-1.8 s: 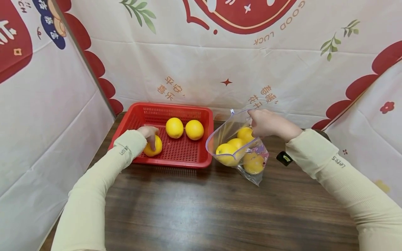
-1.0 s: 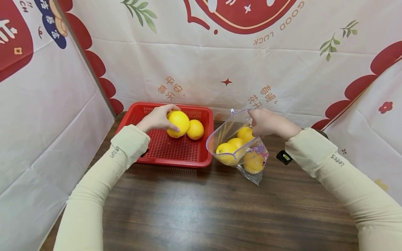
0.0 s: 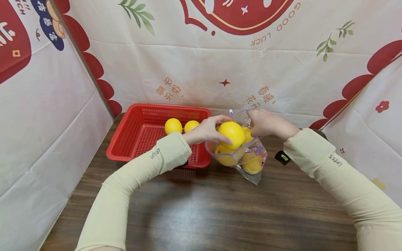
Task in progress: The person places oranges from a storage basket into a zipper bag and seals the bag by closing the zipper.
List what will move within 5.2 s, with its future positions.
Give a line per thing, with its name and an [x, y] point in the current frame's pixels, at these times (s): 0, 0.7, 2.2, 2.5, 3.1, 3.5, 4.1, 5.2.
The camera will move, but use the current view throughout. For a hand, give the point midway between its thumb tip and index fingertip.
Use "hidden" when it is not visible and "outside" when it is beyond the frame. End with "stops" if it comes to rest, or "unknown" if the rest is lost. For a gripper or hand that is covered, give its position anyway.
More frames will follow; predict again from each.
yellow orange: [231, 135] [249, 145] stops
yellow orange: [173, 127] [173, 127] [176, 130] [175, 128] [175, 122] [185, 116] [213, 118] [234, 134]
left hand: [239, 131] [239, 131] [186, 124] [184, 122] [185, 118] [195, 114] [222, 114] [243, 132]

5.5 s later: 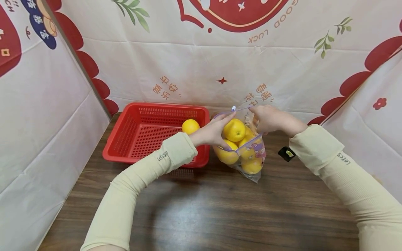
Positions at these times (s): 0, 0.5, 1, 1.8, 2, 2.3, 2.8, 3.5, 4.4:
yellow orange: [191, 128] [191, 128] [191, 128] [192, 129] [192, 130] [191, 129] [194, 114] [230, 126] [239, 143]
left hand: [242, 130] [231, 119] [206, 112] [202, 123] [202, 125] [202, 124] [204, 110] [237, 121] [234, 111]

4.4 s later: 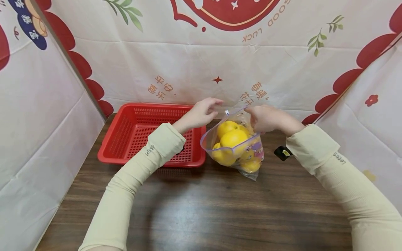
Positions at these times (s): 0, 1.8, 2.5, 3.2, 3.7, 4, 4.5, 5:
yellow orange: [227, 130] [245, 134] [251, 146] [250, 150] [247, 150] [247, 151] [248, 153] [248, 154]
yellow orange: [234, 142] [268, 155] [270, 169] [267, 172] [266, 173] stops
clear zipper bag with purple seal: [235, 145] [251, 148] [251, 161] [249, 164] [249, 164] [248, 165] stops
left hand: [229, 110] [224, 118] [228, 130] [228, 134] [230, 136] [231, 137] [230, 139] [230, 141]
right hand: [256, 118] [303, 143] [306, 145] [304, 151] [295, 143] [259, 131] [231, 141] [231, 140]

